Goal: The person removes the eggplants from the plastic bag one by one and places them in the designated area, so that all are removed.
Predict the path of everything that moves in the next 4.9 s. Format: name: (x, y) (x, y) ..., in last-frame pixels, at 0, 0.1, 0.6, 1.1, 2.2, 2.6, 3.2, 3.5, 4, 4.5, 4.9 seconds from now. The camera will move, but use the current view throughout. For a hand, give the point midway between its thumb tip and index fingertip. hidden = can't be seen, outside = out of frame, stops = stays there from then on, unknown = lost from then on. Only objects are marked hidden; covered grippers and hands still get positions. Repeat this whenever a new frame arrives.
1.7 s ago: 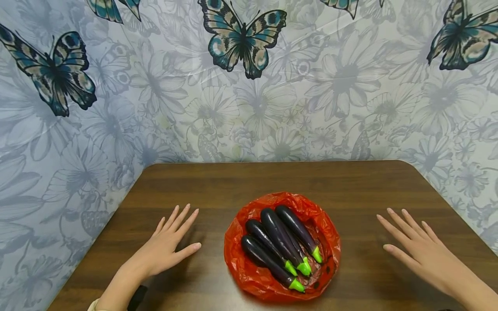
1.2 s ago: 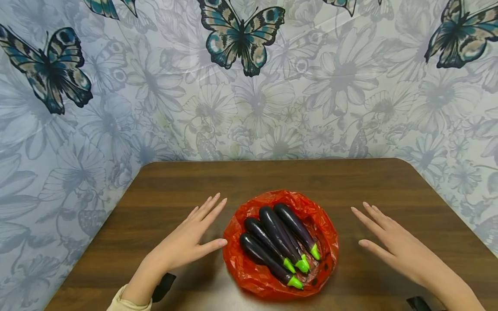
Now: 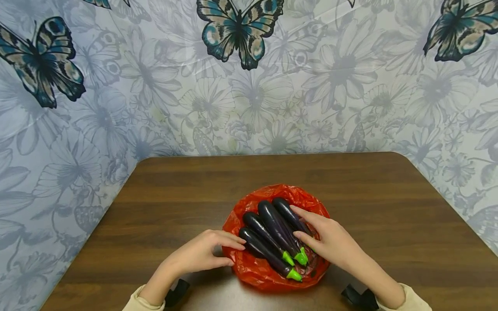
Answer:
purple eggplant with green stem: (281, 230) (281, 230) (281, 230) (279, 230) (278, 227) (279, 225) (288, 218) (297, 212) (328, 193) (344, 190) (345, 195)
right hand: (293, 224) (289, 228) (281, 237) (282, 235) (285, 233) (286, 232) (296, 226) (306, 220) (337, 201) (352, 196) (352, 200)

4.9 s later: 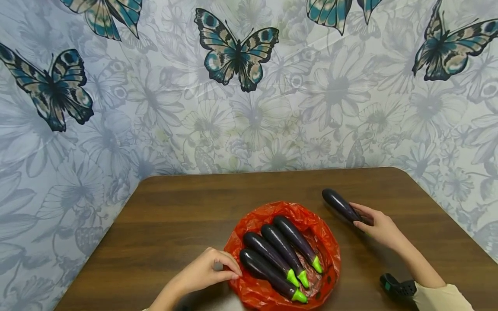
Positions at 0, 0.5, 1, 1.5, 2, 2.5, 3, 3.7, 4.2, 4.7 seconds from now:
purple eggplant with green stem: (345, 209) (343, 216) stops
right hand: (353, 214) (350, 221) (347, 223) (346, 222) (346, 221) (349, 219) (349, 209) (305, 234) (299, 240) (299, 244)

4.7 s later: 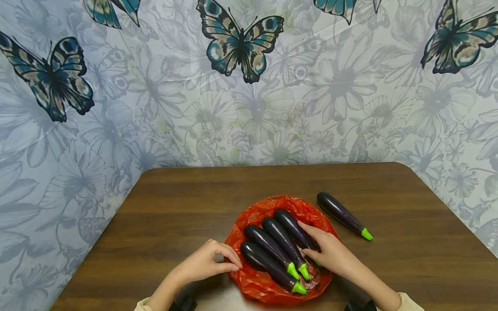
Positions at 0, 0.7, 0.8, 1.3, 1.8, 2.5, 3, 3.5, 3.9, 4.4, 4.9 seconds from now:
purple eggplant with green stem: (297, 234) (296, 233) (296, 233) (298, 229) (301, 222) (310, 214) (321, 208) (339, 206) (356, 200) (359, 201) (355, 204)
right hand: (300, 238) (302, 236) (302, 235) (303, 232) (308, 227) (317, 219) (329, 214) (347, 211) (366, 205) (368, 206) (363, 207)

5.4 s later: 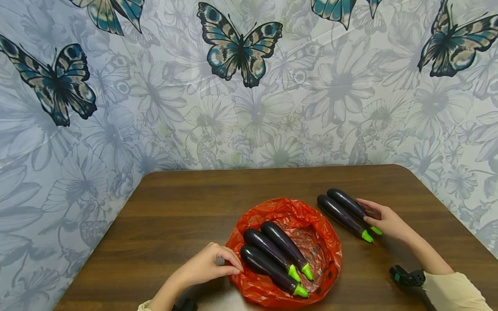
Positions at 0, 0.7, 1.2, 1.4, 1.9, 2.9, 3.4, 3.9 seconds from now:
right hand: (361, 211) (360, 211) (359, 205) (352, 204) (320, 211) (290, 241) (287, 246) (287, 246)

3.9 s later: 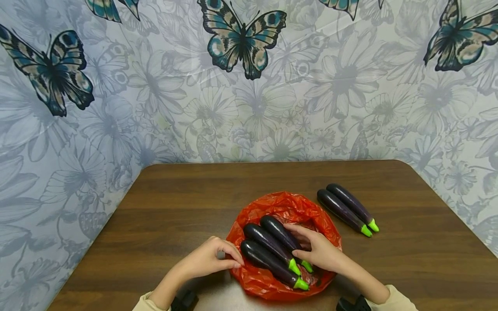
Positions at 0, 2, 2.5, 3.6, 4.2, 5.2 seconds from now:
purple eggplant with green stem: (286, 239) (292, 222) (298, 216) (328, 200) (350, 198) (372, 193)
right hand: (288, 241) (298, 227) (307, 220) (337, 204) (359, 201) (380, 193)

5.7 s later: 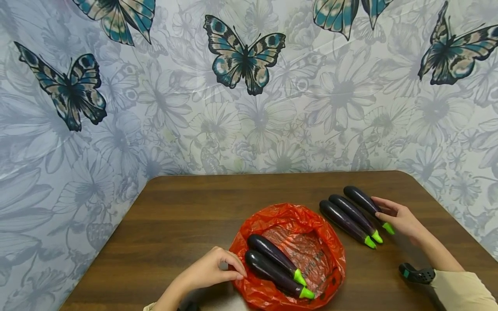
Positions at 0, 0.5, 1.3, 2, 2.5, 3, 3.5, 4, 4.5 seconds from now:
right hand: (376, 207) (372, 209) (375, 206) (319, 220) (282, 257) (276, 259) stops

